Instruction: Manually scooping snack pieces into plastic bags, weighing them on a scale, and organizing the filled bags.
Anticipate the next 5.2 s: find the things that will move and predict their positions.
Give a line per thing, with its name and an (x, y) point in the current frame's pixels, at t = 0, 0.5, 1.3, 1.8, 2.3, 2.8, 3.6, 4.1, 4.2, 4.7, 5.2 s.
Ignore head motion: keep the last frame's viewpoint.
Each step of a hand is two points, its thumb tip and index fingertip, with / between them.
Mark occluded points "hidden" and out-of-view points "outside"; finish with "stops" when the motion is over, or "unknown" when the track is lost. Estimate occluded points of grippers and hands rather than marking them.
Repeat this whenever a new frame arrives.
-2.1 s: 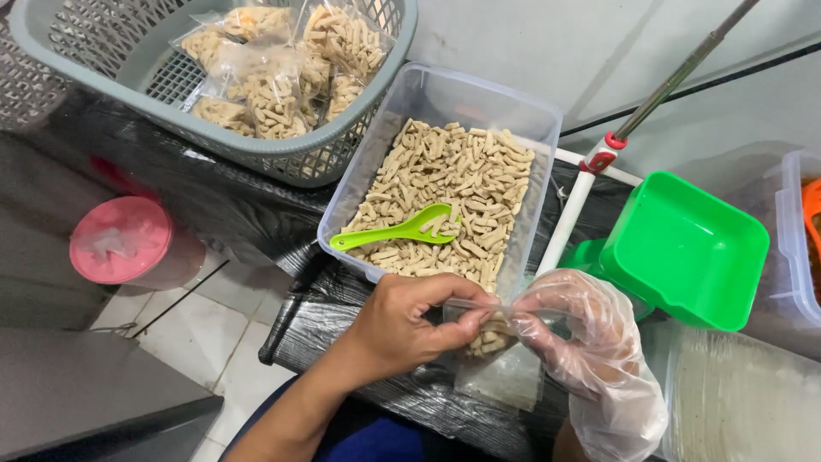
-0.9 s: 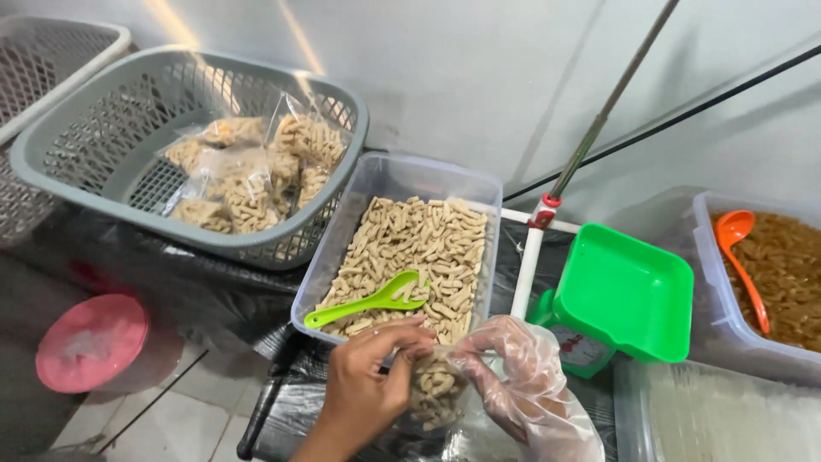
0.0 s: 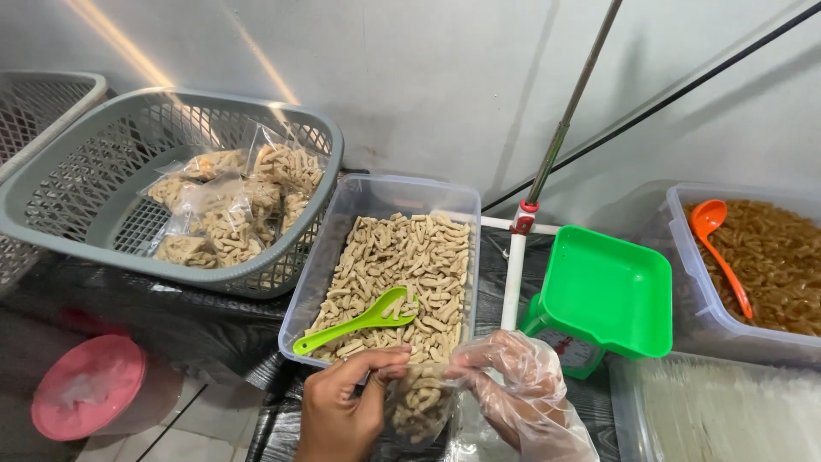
clear plastic bag of snack sticks: (422, 400) (422, 401) (418, 388) (320, 268) (244, 182) (225, 218) stops
left hand: (385, 369)/(404, 358) (396, 368)/(404, 361) (403, 456)/(395, 383) (239, 309)/(258, 280) (176, 263)/(130, 247) (144, 263)/(115, 239) outside outside/(507, 422) outside/(502, 431) (493, 433)/(491, 439) (516, 427)/(509, 417)
right hand: (452, 368)/(456, 367) (461, 380)/(463, 369) (406, 355)/(417, 344) (290, 342)/(309, 277) (175, 206)/(207, 220) (143, 237)/(170, 208) (510, 349)/(511, 337) (518, 404)/(524, 378) (514, 405)/(522, 378) (516, 428)/(520, 397) (548, 426)/(537, 403)

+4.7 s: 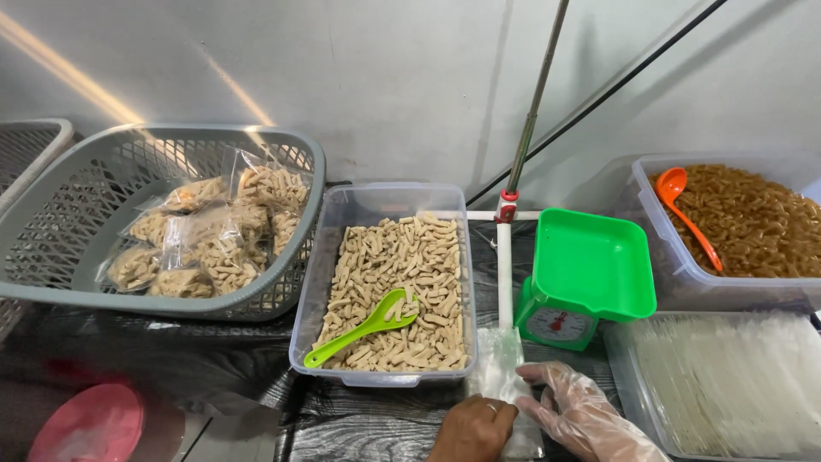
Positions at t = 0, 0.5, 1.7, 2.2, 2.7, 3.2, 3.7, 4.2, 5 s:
clear plastic snack bag: (498, 391) (508, 394) (433, 326) (382, 321) (374, 318) (415, 293) (414, 292) (411, 301) (414, 302)
left hand: (505, 412)/(503, 418) (527, 396)/(518, 388) (483, 355)/(422, 289) (479, 329)/(490, 313) (474, 329)/(483, 297) (447, 325)/(370, 258) (373, 295)/(362, 285) (368, 293)/(367, 305) (359, 297)/(353, 309)
right hand: (525, 403)/(524, 374) (554, 394)/(541, 374) (469, 365)/(472, 314) (493, 354)/(462, 324) (483, 348)/(458, 328) (476, 317)/(471, 302) (467, 320)/(466, 300) (466, 334)/(462, 293) (466, 342)/(467, 288)

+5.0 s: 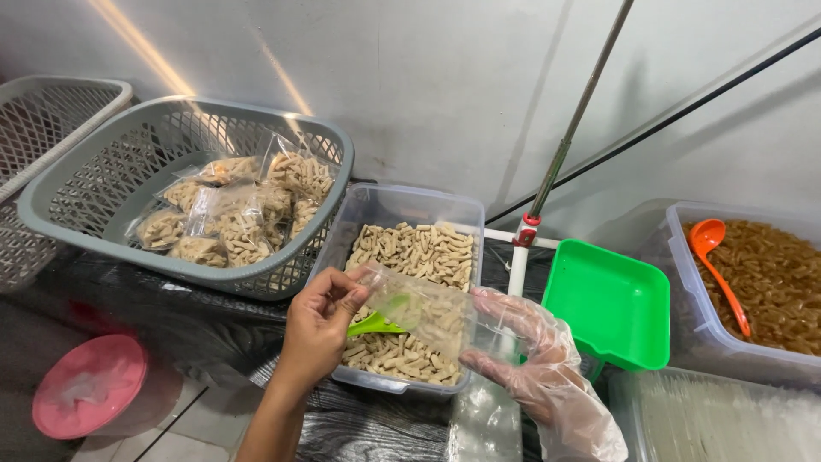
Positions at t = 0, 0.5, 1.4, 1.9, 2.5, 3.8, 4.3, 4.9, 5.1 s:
clear plastic snack bag: (418, 307) (409, 289) (459, 395) (536, 314) (504, 322) (487, 323) (477, 325) stops
lime green plastic scoop: (372, 323) (372, 323) (372, 323) (371, 324) (374, 294) (383, 329) (394, 323) (394, 317) (386, 308)
left hand: (365, 291)/(357, 302) (479, 366)/(488, 334) (487, 450)/(459, 353) (360, 320)/(348, 312) (348, 306)/(352, 300) (385, 344)/(370, 350) (394, 338)/(381, 351) (386, 329)/(372, 327) (376, 319)/(361, 309)
right hand: (464, 356)/(474, 302) (456, 350)/(471, 303) (465, 405)/(474, 311) (499, 347)/(534, 273) (479, 357)/(506, 277) (467, 358)/(486, 290) (456, 360)/(479, 287) (462, 360)/(483, 286) (455, 358)/(481, 285)

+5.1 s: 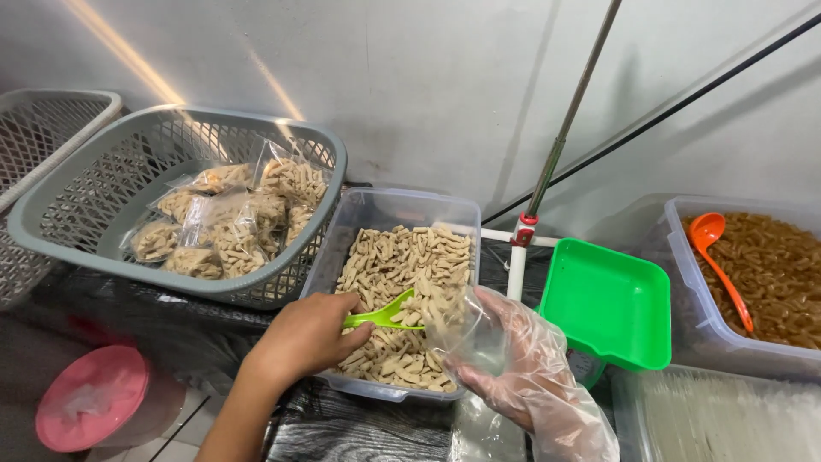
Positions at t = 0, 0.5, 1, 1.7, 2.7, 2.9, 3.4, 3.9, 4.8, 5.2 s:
clear plastic snack bag: (467, 329) (458, 324) (453, 319) (452, 319) (479, 309) (481, 311) (476, 314) (465, 316) (453, 318) (457, 320)
lime green plastic scoop: (380, 317) (367, 299) (361, 299) (377, 307) (360, 277) (358, 308) (387, 340) (392, 334) (366, 303) (372, 304)
left hand: (371, 328)/(355, 317) (353, 313)/(336, 304) (349, 316)/(335, 301) (366, 321)/(360, 306) (337, 315)/(338, 301) (333, 324)/(339, 331) (392, 351)/(370, 359) (383, 343)/(374, 342) (340, 315)/(324, 317) (347, 321)/(332, 313)
right hand: (451, 365)/(476, 290) (456, 363)/(484, 295) (449, 351)/(473, 291) (445, 349)/(474, 287) (449, 322)/(484, 272) (449, 328)/(502, 259) (452, 333)/(494, 264) (448, 341)/(488, 272) (456, 355)/(482, 290) (452, 345)/(477, 283)

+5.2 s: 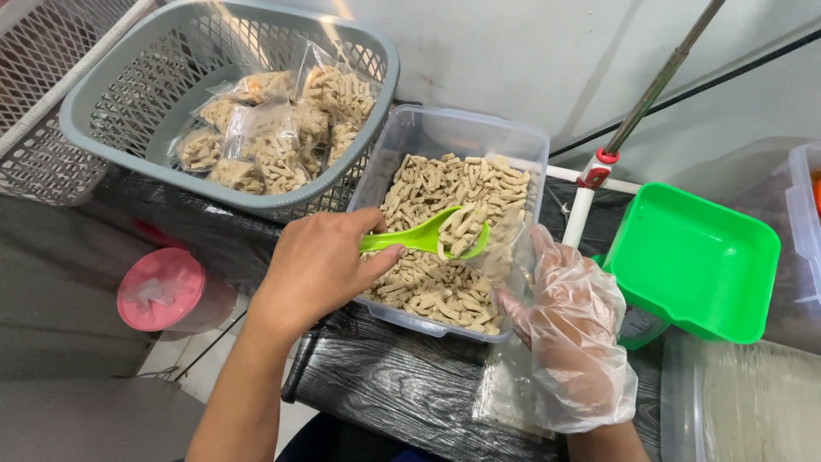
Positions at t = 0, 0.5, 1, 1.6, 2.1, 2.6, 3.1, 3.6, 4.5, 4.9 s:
clear plastic snack bag: (508, 263) (503, 264) (517, 247) (563, 254) (594, 285) (574, 277) (565, 275) (570, 278) (588, 273) (545, 275)
lime green plastic scoop: (421, 237) (421, 238) (459, 209) (436, 171) (405, 245) (423, 254) (438, 274) (432, 264) (442, 278) (427, 248)
left hand: (393, 253)/(377, 243) (395, 254)/(377, 230) (431, 229)/(412, 235) (415, 220)/(388, 205) (391, 253)/(380, 256) (390, 259)/(399, 264) (416, 290)/(412, 289) (397, 259)/(404, 274) (434, 288)/(426, 286) (408, 256)/(399, 243)
right hand: (499, 289)/(536, 226) (501, 297)/(533, 226) (500, 275)/(553, 218) (521, 253)/(606, 206) (533, 283)/(645, 226) (527, 285)/(617, 222) (520, 283)/(605, 222) (525, 285)/(611, 220) (534, 277)/(627, 218) (516, 289)/(571, 217)

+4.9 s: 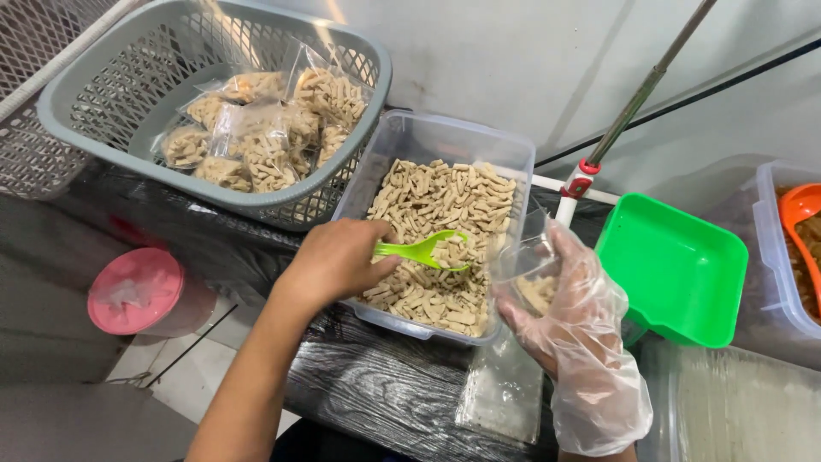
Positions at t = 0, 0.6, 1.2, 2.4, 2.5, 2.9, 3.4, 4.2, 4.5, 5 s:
clear plastic snack bag: (530, 280) (496, 257) (484, 204) (530, 228) (585, 230) (709, 241) (686, 246) (710, 243) (705, 243) (637, 326)
lime green plastic scoop: (414, 252) (409, 226) (420, 167) (410, 237) (411, 245) (409, 261) (411, 263) (413, 264) (416, 273) (420, 271)
left hand: (396, 259)/(387, 245) (374, 235)/(372, 222) (386, 217)/(385, 205) (397, 262)/(389, 245) (399, 267)/(390, 252) (404, 272)/(387, 264) (402, 274)/(384, 264) (400, 276)/(389, 260) (402, 286)/(378, 275) (423, 273)/(408, 249)
right hand: (501, 293)/(555, 224) (477, 288)/(513, 227) (451, 222)/(509, 173) (505, 221)/(571, 159) (569, 212)/(660, 145) (704, 202)/(798, 180) (691, 211)/(789, 187) (678, 226)/outside (687, 221)/(786, 191) (593, 297)/(725, 206)

